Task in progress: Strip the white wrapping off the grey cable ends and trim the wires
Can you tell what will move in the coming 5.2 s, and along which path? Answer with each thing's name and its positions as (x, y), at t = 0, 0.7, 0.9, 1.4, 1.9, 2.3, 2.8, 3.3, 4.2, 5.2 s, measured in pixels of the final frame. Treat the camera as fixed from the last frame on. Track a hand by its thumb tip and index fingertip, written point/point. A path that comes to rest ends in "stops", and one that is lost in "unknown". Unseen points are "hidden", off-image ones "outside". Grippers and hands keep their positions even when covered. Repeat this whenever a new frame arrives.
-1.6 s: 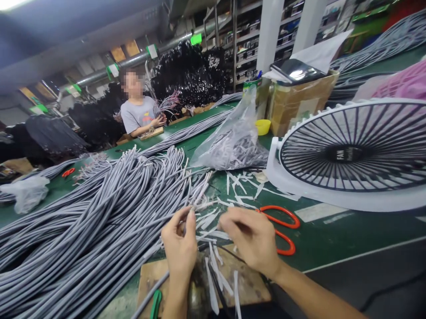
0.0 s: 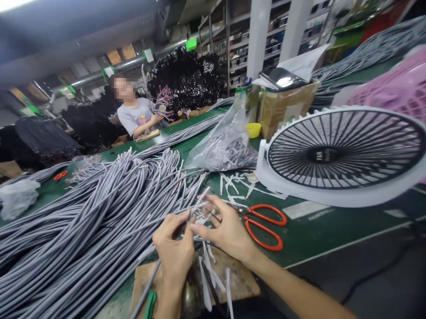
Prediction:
grey cable with stripped end: (182, 229) (178, 228) (181, 226) (192, 229) (188, 228) (194, 229) (200, 229) (184, 226) (188, 231) (192, 223)
thin dark metal pick: (214, 214) hidden hidden hidden hidden (233, 211) (236, 212) hidden hidden hidden
left hand: (191, 219)/(194, 214) (189, 215)/(189, 212) (193, 214)/(196, 211) (203, 221)/(204, 228) (203, 219)/(201, 219) (207, 219)/(202, 243) (206, 224)/(202, 248) (193, 217)/(194, 213) (201, 223)/(205, 218) (196, 217)/(191, 237)
right hand: (195, 224)/(197, 201) (206, 217)/(201, 223) (207, 216)/(203, 222) (205, 211)/(208, 220) (238, 186)/(242, 202) (206, 218)/(204, 221) (209, 210)/(209, 214) (212, 209)/(211, 215) (211, 223)/(210, 235) (194, 211)/(204, 224)

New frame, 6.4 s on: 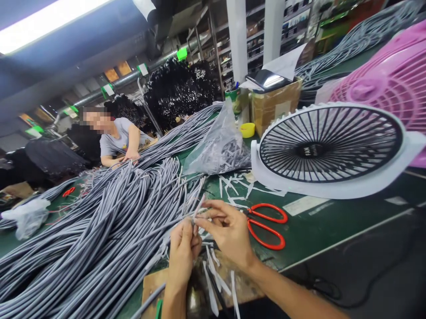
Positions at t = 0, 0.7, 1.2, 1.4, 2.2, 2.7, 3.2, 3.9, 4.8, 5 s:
thin dark metal pick: (218, 218) hidden hidden hidden hidden (218, 232) (219, 215) (227, 230) hidden hidden
left hand: (190, 218)/(191, 239) (185, 220)/(192, 215) (190, 220)/(193, 216) (189, 219)/(192, 216) (187, 219)/(191, 215) (191, 221)/(194, 217) (190, 219)/(197, 219) (185, 220)/(187, 215) (190, 222)/(192, 217) (191, 223)/(193, 217)
right hand: (194, 219)/(198, 207) (199, 222)/(196, 234) (200, 219)/(198, 234) (200, 220)/(199, 237) (246, 200)/(238, 220) (202, 220)/(208, 241) (206, 221)/(202, 199) (210, 216)/(208, 230) (200, 222)/(209, 242) (201, 221)/(210, 241)

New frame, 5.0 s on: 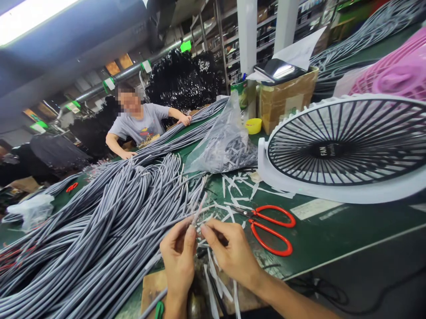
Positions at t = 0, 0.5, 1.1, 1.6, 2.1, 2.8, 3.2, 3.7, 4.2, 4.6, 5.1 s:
grey cable with stripped end: (190, 230) (191, 233) (186, 235) (195, 241) (181, 231) (187, 235) (189, 235) (190, 235) (192, 237) (194, 236) (195, 239)
thin dark metal pick: hidden hidden hidden (219, 234) (225, 222) hidden hidden hidden hidden hidden hidden
left hand: (192, 226)/(194, 219) (198, 227)/(201, 221) (195, 226)/(193, 246) (205, 232)/(206, 232) (187, 222)/(190, 228) (190, 228)/(195, 232) (192, 229)/(196, 232) (191, 227)/(198, 234) (192, 229)/(199, 233) (197, 231)/(202, 229) (201, 234)/(203, 230)
right hand: (202, 225)/(211, 247) (204, 223)/(207, 243) (229, 213)/(222, 226) (194, 239)/(196, 212) (201, 231)/(205, 213) (210, 218)/(210, 224) (210, 219)/(211, 226) (209, 218)/(210, 226) (210, 217)/(211, 229) (211, 221)/(214, 234) (210, 224)/(212, 237)

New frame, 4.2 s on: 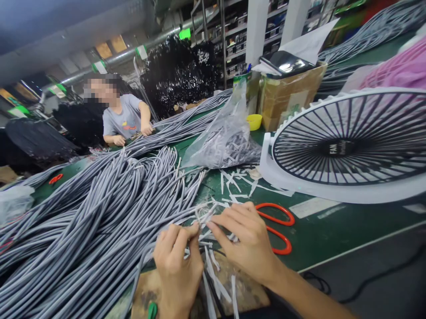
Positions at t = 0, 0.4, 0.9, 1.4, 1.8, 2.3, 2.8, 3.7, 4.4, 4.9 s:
grey cable with stripped end: (190, 237) (194, 236) (194, 239) (195, 239) (185, 234) (197, 230) (188, 241) (194, 235) (185, 247) (191, 245)
left hand: (191, 228)/(199, 232) (197, 231)/(201, 228) (200, 234)/(203, 229) (203, 232)/(207, 224) (197, 223)/(198, 222) (199, 227)/(195, 216) (183, 220)/(183, 231) (191, 226)/(196, 235) (168, 223)/(171, 236) (183, 218)/(185, 234)
right hand: (211, 216)/(212, 228) (212, 220)/(215, 233) (212, 224)/(213, 237) (214, 225)/(216, 239) (211, 220)/(221, 199) (201, 226)/(207, 211) (205, 231)/(210, 214) (213, 239)/(206, 222) (222, 229)/(216, 219) (212, 237)/(205, 209)

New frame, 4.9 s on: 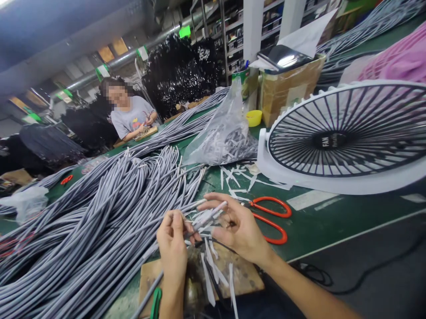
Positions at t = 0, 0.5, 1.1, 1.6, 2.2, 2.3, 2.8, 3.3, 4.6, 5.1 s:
grey cable with stripped end: (189, 233) (188, 232) (191, 231) (174, 230) (180, 226) (171, 227) (187, 230) (184, 222) (185, 227) (184, 234)
thin dark metal pick: hidden (228, 229) (230, 230) (237, 250) (222, 249) (226, 267) (214, 232) hidden hidden hidden
left hand: (181, 210)/(184, 225) (172, 209)/(174, 220) (203, 220)/(205, 222) (181, 211)/(185, 225) (189, 213)/(187, 215) (179, 210)/(178, 215) (183, 221)/(189, 237) (189, 218)/(192, 222) (193, 223)/(194, 222) (195, 224)/(196, 226)
right hand: (207, 225)/(202, 202) (204, 220)/(202, 228) (210, 217)/(209, 225) (213, 244)/(219, 255) (209, 231)/(200, 241) (210, 252)/(206, 269) (187, 224)/(185, 211) (210, 196)/(207, 205) (200, 214)/(201, 224) (201, 211)/(205, 227)

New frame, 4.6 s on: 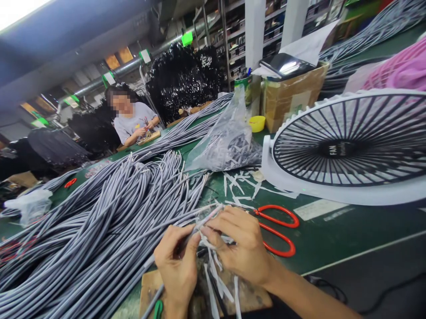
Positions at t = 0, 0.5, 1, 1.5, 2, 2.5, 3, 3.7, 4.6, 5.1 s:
grey cable with stripped end: (189, 237) (188, 244) (187, 243) (189, 242) (182, 240) (180, 241) (190, 232) (184, 228) (192, 233) (195, 232)
left hand: (197, 232)/(198, 231) (199, 233)/(200, 236) (197, 232)/(200, 235) (197, 232)/(199, 234) (190, 228)/(193, 228) (191, 227)/(191, 226) (188, 228)/(189, 250) (180, 227)/(186, 248) (197, 232)/(198, 231) (195, 230)/(200, 246)
right hand: (204, 223)/(205, 234) (205, 220)/(210, 237) (205, 227)/(206, 239) (205, 226)/(205, 236) (202, 241)/(204, 252) (216, 207)/(218, 216) (185, 240)/(190, 207) (207, 210)/(214, 203) (206, 224)/(195, 230) (206, 225)/(202, 224)

